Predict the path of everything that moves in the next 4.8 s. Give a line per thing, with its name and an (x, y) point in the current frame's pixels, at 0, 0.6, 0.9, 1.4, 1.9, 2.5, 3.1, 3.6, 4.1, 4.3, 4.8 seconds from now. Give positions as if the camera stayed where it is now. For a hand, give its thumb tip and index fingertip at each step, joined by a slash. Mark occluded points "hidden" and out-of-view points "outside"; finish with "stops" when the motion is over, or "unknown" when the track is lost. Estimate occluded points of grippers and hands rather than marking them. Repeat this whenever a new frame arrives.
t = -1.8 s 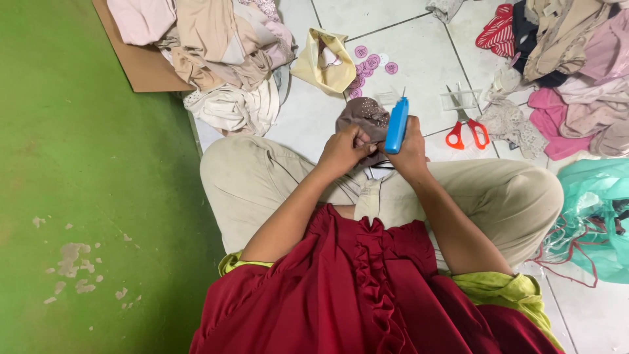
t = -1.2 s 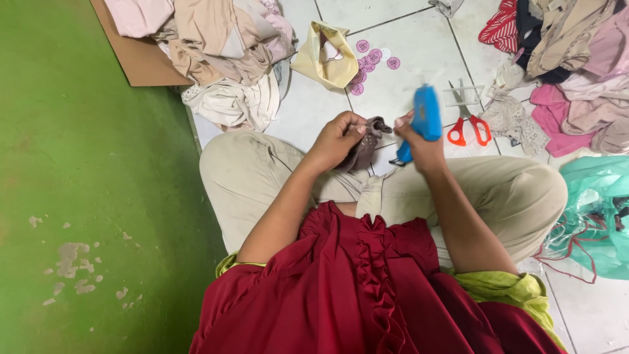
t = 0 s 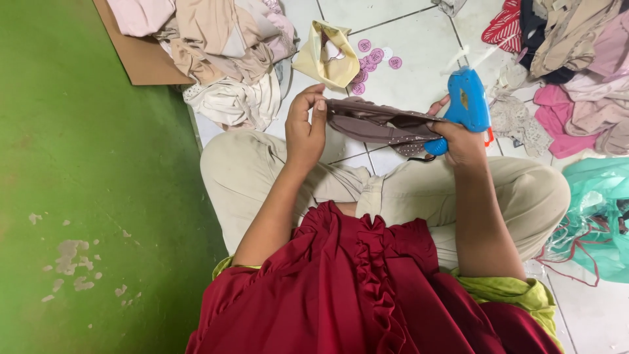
blue tagging gun: (467, 101) (458, 104) (453, 108) (467, 101) (419, 131) (466, 127) (522, 101) (417, 141) (386, 160) (384, 160) (378, 156)
brown polka-dot underwear: (383, 126) (388, 139) (403, 134) (394, 144) (339, 112) (368, 124) (410, 137) (369, 147) (379, 135) (380, 133) (379, 117)
left hand: (321, 99)/(326, 100) (385, 204)/(385, 204) (356, 127)/(361, 122) (356, 119)/(362, 127) (361, 130)/(356, 104) (339, 107)/(332, 101) (349, 131)/(355, 126) (344, 130)/(355, 126) (344, 142)/(361, 125) (347, 146)/(365, 129) (360, 124)/(369, 103)
right hand: (427, 126)/(443, 102) (429, 102)/(432, 98) (427, 108)/(432, 99) (431, 123)/(441, 104) (374, 144)/(394, 124) (426, 128)/(441, 116) (490, 117)/(513, 94) (394, 157)/(402, 136) (375, 176)/(377, 151) (376, 175)/(377, 149) (369, 151)/(375, 129)

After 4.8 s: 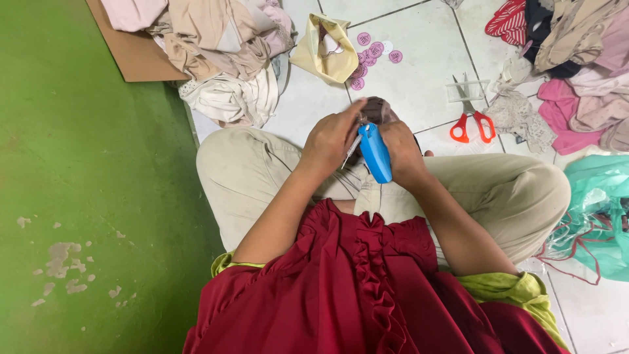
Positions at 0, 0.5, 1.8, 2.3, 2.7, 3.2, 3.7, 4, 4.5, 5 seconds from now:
blue tagging gun: (374, 152) (380, 155) (450, 123) (429, 142) (395, 138) (401, 133) (404, 133) (406, 136) (395, 131) (423, 123)
brown polka-dot underwear: (375, 113) (369, 117) (402, 107) (369, 135) (362, 143) (360, 144) (368, 145) (370, 147) (359, 144) (360, 138)
round pink and white tag: hidden hidden (365, 104) (362, 84) (376, 93) (383, 97) (383, 101) (380, 101) (375, 100) (371, 99)
left hand: (356, 121)/(365, 100) (360, 131)/(365, 129) (364, 106)/(359, 108) (354, 84)/(363, 69) (368, 102)/(374, 87) (375, 106)/(380, 96) (378, 108)/(382, 96) (378, 107)/(386, 99) (357, 96)/(365, 87) (363, 105)/(369, 89)
right hand: (366, 148)/(371, 126) (368, 148)/(376, 125) (425, 129)/(437, 97) (399, 151)/(407, 131) (378, 140)/(389, 125) (379, 138)/(387, 129) (381, 139)/(390, 131) (381, 137)/(392, 135) (374, 139)/(383, 132) (388, 135)/(403, 114)

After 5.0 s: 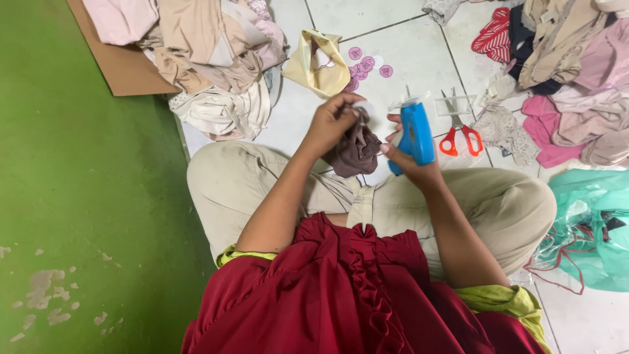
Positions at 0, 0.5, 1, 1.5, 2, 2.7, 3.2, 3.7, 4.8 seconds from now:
blue tagging gun: (416, 134) (429, 115) (434, 107) (440, 98) (431, 99) (408, 135) (439, 125) (483, 115) (481, 118)
brown polka-dot underwear: (354, 148) (373, 147) hidden hidden hidden hidden hidden hidden hidden
beige and white underwear: (199, 33) (199, 33) (199, 33) (199, 33) (199, 33) (331, 143) (373, 152) (378, 124) (385, 130)
left hand: (356, 115)/(362, 99) (351, 154)/(354, 145) (327, 152)/(321, 145) (264, 96)/(252, 80) (242, 73)/(207, 51) (362, 146)/(379, 131) (371, 155)/(368, 133) (324, 123)/(320, 113) (379, 173)/(377, 154)
right hand: (381, 145)/(396, 124) (408, 149)/(411, 122) unknown

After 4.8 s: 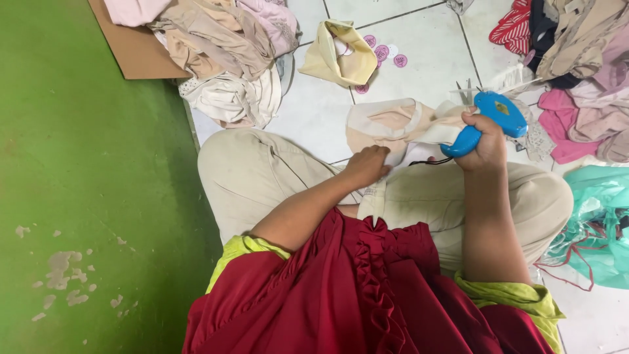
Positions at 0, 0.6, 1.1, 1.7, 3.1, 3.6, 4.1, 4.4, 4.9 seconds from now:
blue tagging gun: (497, 115) (530, 112) (547, 117) (523, 109) (434, 125) (427, 125) (427, 135) (410, 142) (413, 139)
beige and white underwear: (398, 125) (410, 121) (423, 118) (417, 121) (393, 136) (392, 136) (389, 137) stops
left hand: (389, 169)/(388, 150) (359, 153)/(369, 151) (356, 122)/(355, 123) (342, 107)/(348, 100) (376, 147)/(379, 143) (376, 141)/(384, 136) (375, 139)/(380, 129) (377, 146)/(381, 131) (382, 151)/(384, 132)
right hand: (468, 114)/(472, 106) (498, 111)/(502, 99) (513, 114)/(521, 105) (486, 118)/(506, 108) (418, 132)/(431, 114) (413, 134)/(426, 116) (405, 133)/(417, 123) (386, 146)/(394, 136) (388, 145)/(395, 136)

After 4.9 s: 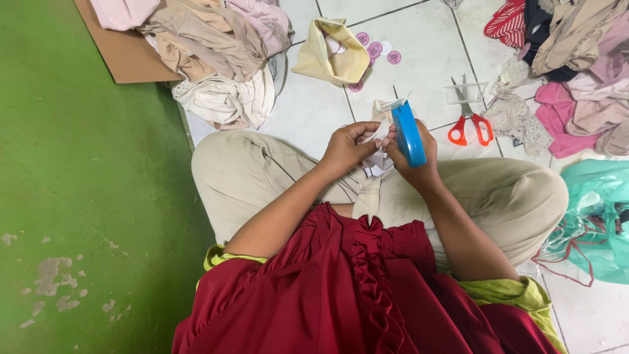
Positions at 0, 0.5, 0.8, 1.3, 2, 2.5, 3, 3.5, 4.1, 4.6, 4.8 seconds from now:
blue tagging gun: (409, 135) (403, 136) (416, 129) (409, 130) (409, 132) (399, 137) (397, 140) (392, 143) (392, 144) (408, 134) (436, 120)
left hand: (379, 147)/(380, 129) (377, 143)/(377, 127) (375, 141)/(378, 125) (375, 141)/(377, 126) (375, 142)/(378, 127) (373, 141)/(373, 127) (372, 142)/(372, 127) (372, 144)/(373, 127) (371, 142)/(372, 126) (371, 141)/(371, 124) (366, 137)/(368, 123)
right hand: (384, 141)/(391, 132) (382, 142)/(388, 132) (390, 140)/(394, 130) (380, 143)/(387, 133) (391, 139)/(394, 129) (383, 141)/(387, 133) (384, 142)/(387, 134) (383, 142)/(386, 131) (379, 144)/(388, 130) (382, 142)/(390, 131) (408, 128)/(415, 118)

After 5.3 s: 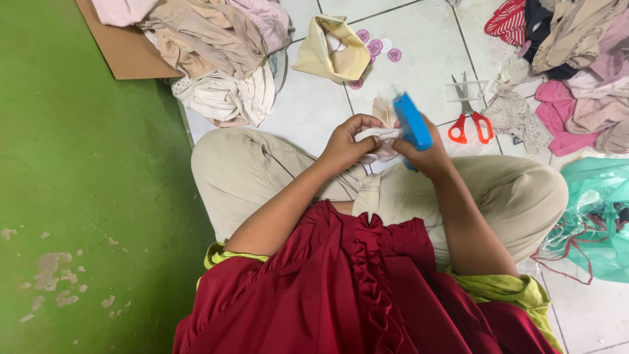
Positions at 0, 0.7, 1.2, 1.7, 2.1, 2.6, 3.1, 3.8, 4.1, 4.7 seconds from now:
blue tagging gun: (413, 122) (414, 124) (393, 155) (389, 153) (389, 154) (386, 150) (388, 147) (425, 125) (390, 136) (384, 138)
beige and white underwear: (383, 134) (384, 132) (378, 126) (376, 125) (374, 124) (381, 121) (383, 116) (398, 103) (384, 100) (380, 106)
left hand: (379, 142)/(382, 125) (379, 141)/(382, 137) (353, 121)/(357, 120) (354, 121)/(358, 119) (351, 118)/(355, 116) (361, 119)/(367, 117) (367, 122)/(376, 112) (357, 103)/(368, 86) (352, 80)/(355, 57) (352, 80)/(352, 80)
right hand: (393, 147)/(397, 128) (404, 133)/(410, 118) (391, 170)/(386, 150) (385, 165)/(383, 142) (390, 168)/(383, 142) (382, 156)/(379, 142) (377, 146)/(380, 135) (420, 109)/(430, 104) (394, 124)/(393, 115) (384, 138)/(390, 116)

